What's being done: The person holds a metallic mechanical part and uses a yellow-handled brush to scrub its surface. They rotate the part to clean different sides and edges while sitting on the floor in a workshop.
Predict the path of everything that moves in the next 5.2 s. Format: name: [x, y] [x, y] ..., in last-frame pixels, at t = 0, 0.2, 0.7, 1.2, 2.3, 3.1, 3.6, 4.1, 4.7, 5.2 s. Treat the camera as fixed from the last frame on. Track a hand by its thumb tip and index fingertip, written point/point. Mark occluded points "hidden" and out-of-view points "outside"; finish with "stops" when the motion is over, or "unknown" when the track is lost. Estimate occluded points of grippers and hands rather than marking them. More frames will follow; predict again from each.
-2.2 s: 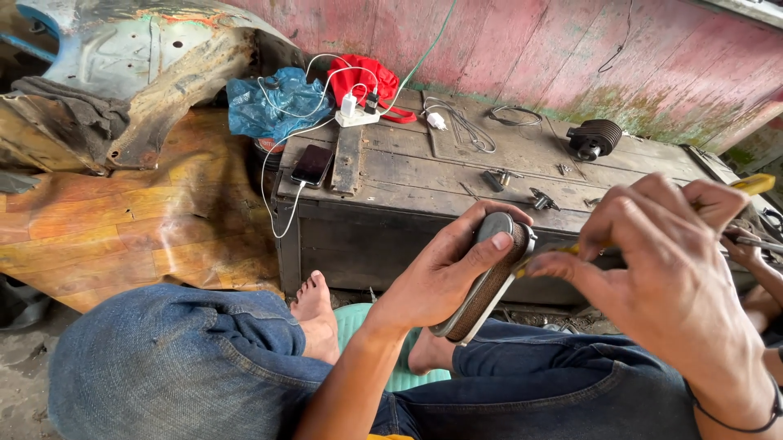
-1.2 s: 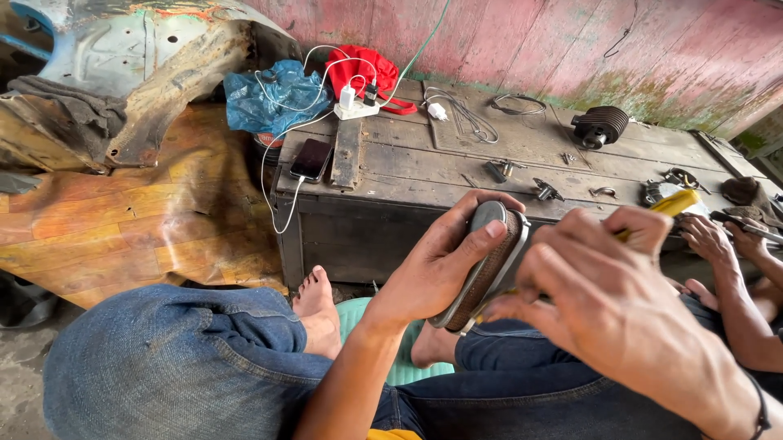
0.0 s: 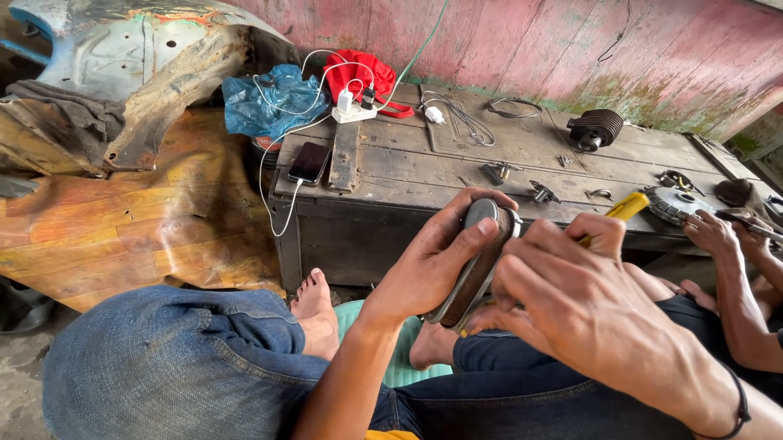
oval metal air filter: [476, 263] [476, 265] [453, 206] [489, 180] [492, 187] [481, 195] [493, 175] [506, 154] [389, 189] [399, 203]
yellow-handled brush: [553, 263] [593, 235] [496, 213] [529, 188] [526, 190] [499, 207] hidden hidden [401, 200] [401, 195]
left hand: [494, 219]/[513, 212] [495, 225]/[516, 213] [429, 181]/[432, 156] [406, 125]/[409, 116] [446, 162]/[481, 156] [456, 153]/[492, 159] [520, 114]/[535, 98] [475, 114]/[505, 135] [369, 164]/[398, 170] [378, 179]/[408, 189]
right hand: [470, 324]/[520, 297] [496, 294]/[545, 257] [472, 250]/[458, 204] [480, 201]/[509, 189] [484, 207]/[516, 189] [502, 221]/[493, 182] unknown

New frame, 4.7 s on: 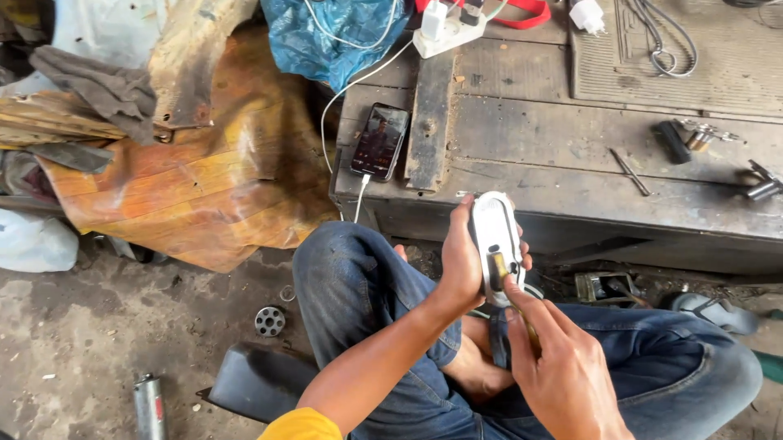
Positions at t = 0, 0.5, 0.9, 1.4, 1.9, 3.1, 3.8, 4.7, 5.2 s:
oval metal air filter: [497, 247] [510, 264] [482, 303] [457, 308] [464, 309] [465, 308] [459, 308] [459, 304] [464, 310]
yellow-handled brush: [516, 299] [517, 294] [488, 331] [476, 339] [485, 344] [486, 354] [480, 347] [482, 360] [493, 349]
left hand: [469, 198]/[517, 212] [481, 217]/[528, 240] [460, 255]/[498, 273] [449, 260]/[477, 274] [452, 263]/[485, 279] [451, 265]/[484, 279] [452, 264]/[481, 275] [445, 260]/[478, 277] [460, 265]/[488, 278]
right hand: [513, 322]/[508, 285] [513, 316]/[508, 280] [482, 350]/[481, 312] [472, 358]/[471, 332] [485, 367]/[482, 333] [485, 376]/[483, 355] [479, 371]/[478, 351] [484, 379]/[480, 356] [493, 374]/[491, 338]

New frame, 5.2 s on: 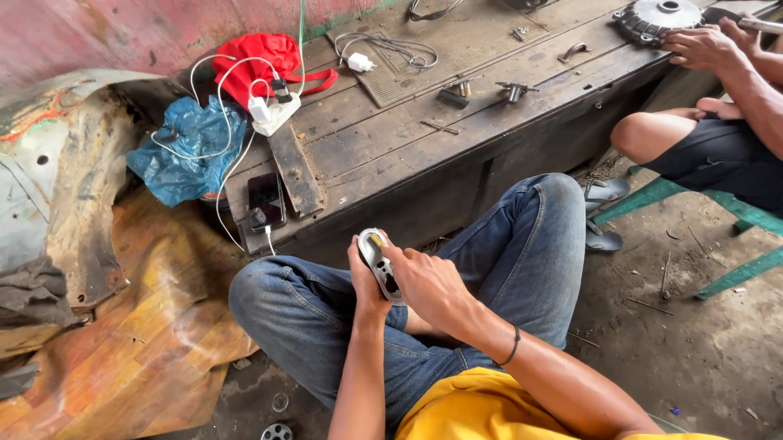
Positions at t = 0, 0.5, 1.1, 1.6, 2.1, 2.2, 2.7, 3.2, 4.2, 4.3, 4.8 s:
oval metal air filter: [379, 264] [377, 265] [377, 259] [375, 259] [380, 261] [381, 261] [380, 261] [380, 260] [375, 263] [373, 264] [373, 294]
yellow-handled brush: [391, 257] [389, 265] [385, 266] [380, 264] [387, 277] [385, 271] [382, 262] [394, 267] [390, 272] [389, 272] [378, 284]
left hand: [353, 233]/[381, 233] [355, 233]/[384, 237] [353, 237]/[383, 239] [349, 237]/[379, 236] [350, 234]/[383, 234] [352, 234]/[384, 234] [352, 235]/[381, 232] [349, 234]/[379, 232] [346, 235]/[376, 234] [347, 237]/[373, 235] [342, 270]/[368, 264]
right hand: [400, 271]/[388, 253] [394, 277]/[391, 273] [393, 282]/[387, 276] [388, 283]/[376, 270] [396, 286]/[392, 285] [393, 283]/[388, 282] [387, 274]/[385, 270] [400, 277]/[394, 270] [397, 282]/[387, 269] [398, 283]/[388, 266] [400, 325]/[373, 277]

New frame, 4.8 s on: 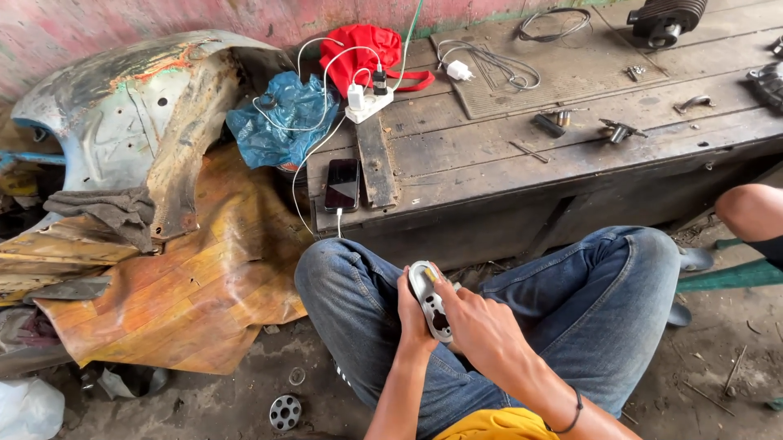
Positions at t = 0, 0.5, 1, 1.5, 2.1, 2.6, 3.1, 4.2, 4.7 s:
oval metal air filter: [432, 301] [429, 297] [431, 297] [392, 302] [395, 298] [395, 296] [389, 292] [391, 297] [389, 299]
yellow-handled brush: [444, 292] [448, 303] [440, 289] [405, 303] [408, 296] [418, 304] [407, 292] [407, 302] [400, 294]
left hand: [407, 269]/[434, 269] [406, 264]/[431, 265] [411, 259]/[436, 261] [363, 259]/[394, 262] [360, 259]/[388, 263] [359, 261]/[391, 266] [361, 260]/[386, 256] [364, 263]/[397, 274] [363, 266]/[394, 271]
right hand: [457, 339]/[442, 284] [463, 326]/[443, 292] [450, 308]/[441, 289] [413, 317]/[403, 299] [416, 311]/[404, 291] [430, 320]/[417, 301] [422, 313]/[407, 289] [427, 321]/[411, 300] [420, 316]/[400, 289]

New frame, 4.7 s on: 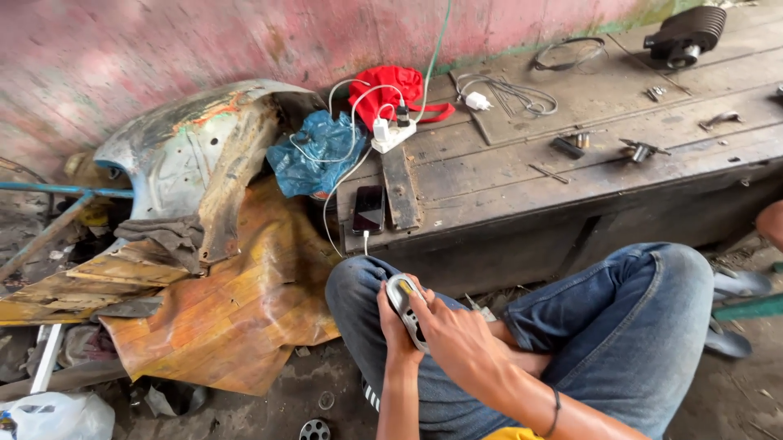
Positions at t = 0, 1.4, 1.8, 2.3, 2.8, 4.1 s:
yellow-handled brush: [418, 306] [422, 326] [425, 327] [420, 312] [412, 305] [415, 299]
right hand: [438, 327]/[419, 301] [442, 344]/[423, 319] [443, 348]/[422, 318] [439, 336]/[422, 308] [434, 329]/[417, 308] [433, 321]/[417, 297]

